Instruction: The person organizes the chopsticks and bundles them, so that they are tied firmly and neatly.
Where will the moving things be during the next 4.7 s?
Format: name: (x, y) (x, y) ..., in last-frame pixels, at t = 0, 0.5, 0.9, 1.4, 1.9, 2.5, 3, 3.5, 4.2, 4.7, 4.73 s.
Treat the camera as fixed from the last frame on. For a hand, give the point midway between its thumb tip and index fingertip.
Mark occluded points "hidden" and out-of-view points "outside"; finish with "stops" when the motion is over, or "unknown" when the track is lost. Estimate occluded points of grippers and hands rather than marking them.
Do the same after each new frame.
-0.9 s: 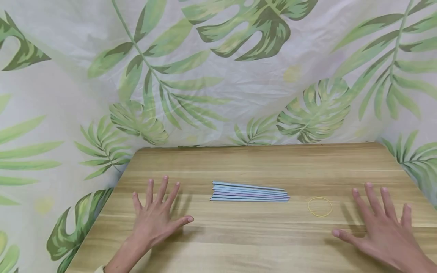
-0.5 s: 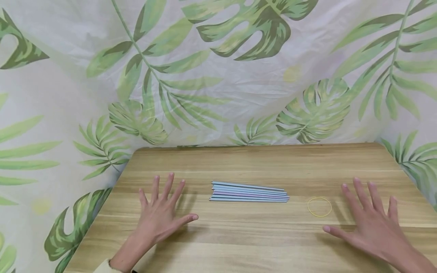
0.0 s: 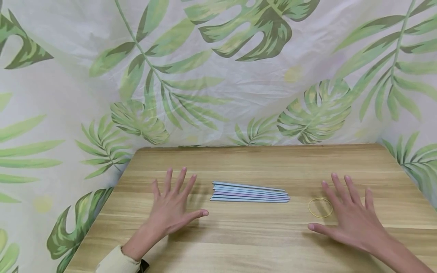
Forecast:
left hand: (194, 192) (204, 190) (214, 187) (219, 186) (223, 185) (224, 184) (224, 189) (224, 194) (225, 198) stops
right hand: (307, 201) (294, 194) (282, 193) (271, 188) (264, 187) (259, 191) (260, 193) (260, 196) (261, 199) stops

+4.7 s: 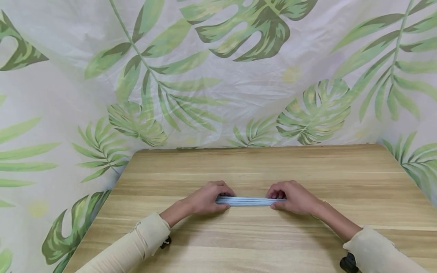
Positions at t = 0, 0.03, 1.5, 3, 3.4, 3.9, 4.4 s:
bunch of pale blue chopsticks: (250, 201) (250, 201) (251, 200) (251, 199) (251, 199) (253, 196) (255, 191)
left hand: (224, 200) (224, 199) (226, 199) (225, 199) (225, 198) (224, 196) (225, 190)

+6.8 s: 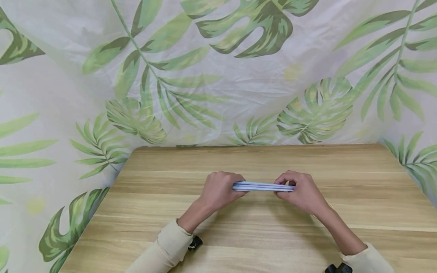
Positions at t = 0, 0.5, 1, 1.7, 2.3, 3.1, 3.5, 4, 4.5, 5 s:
bunch of pale blue chopsticks: (258, 187) (259, 186) (259, 185) (259, 182) (256, 179) stops
left hand: (237, 186) (238, 188) (235, 186) (229, 182) stops
right hand: (266, 190) (266, 190) (266, 189) (274, 184) (277, 182) (298, 187) (306, 190) (307, 195) (307, 198) (305, 199)

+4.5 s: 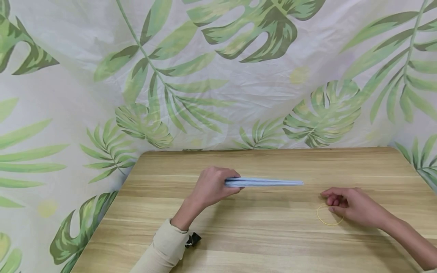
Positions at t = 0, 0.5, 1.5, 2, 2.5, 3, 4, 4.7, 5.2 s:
bunch of pale blue chopsticks: (262, 182) (262, 183) (261, 182) (261, 183) (261, 183) (261, 182) (260, 178) (257, 173) (257, 171)
yellow rubber band: (330, 215) (330, 215) (331, 210) (324, 193) (312, 183) (298, 178) (293, 181) (290, 179) (291, 185)
right hand: (315, 202) (313, 203) (321, 198) (313, 185) (299, 175) (291, 173) (286, 182) (283, 184) (280, 186)

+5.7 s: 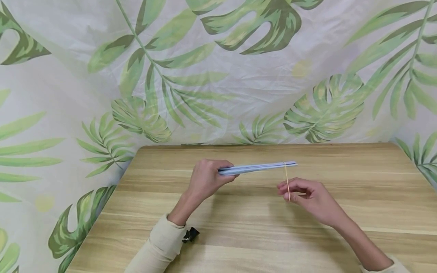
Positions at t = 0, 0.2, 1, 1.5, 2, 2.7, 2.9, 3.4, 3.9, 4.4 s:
bunch of pale blue chopsticks: (256, 168) (256, 168) (255, 162) (257, 165) (257, 170) (260, 177) (261, 177) (264, 179) (264, 181) (262, 182)
yellow rubber band: (287, 181) (286, 182) (289, 181) (292, 181) (295, 183) (298, 186) (297, 187) (296, 186) (294, 186) (291, 188)
left hand: (227, 173) (228, 174) (227, 168) (229, 170) (228, 172) (228, 176) (229, 176) (233, 180) (231, 184) (233, 184)
right hand: (272, 193) (270, 187) (276, 177) (279, 174) (281, 172) (279, 179) (279, 181) (280, 179) (278, 181) (276, 183)

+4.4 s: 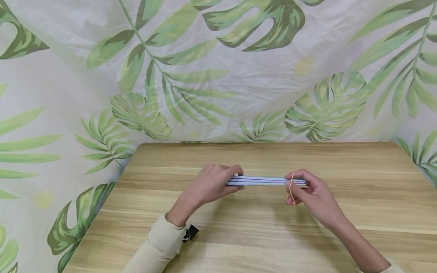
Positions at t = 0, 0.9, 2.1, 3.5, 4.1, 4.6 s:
bunch of pale blue chopsticks: (263, 181) (261, 178) (256, 169) (256, 164) (258, 169) (260, 175)
left hand: (233, 183) (234, 180) (229, 174) (229, 171) (231, 174) (230, 179)
right hand: (277, 182) (281, 183) (273, 196) (275, 179) (286, 176) (282, 177)

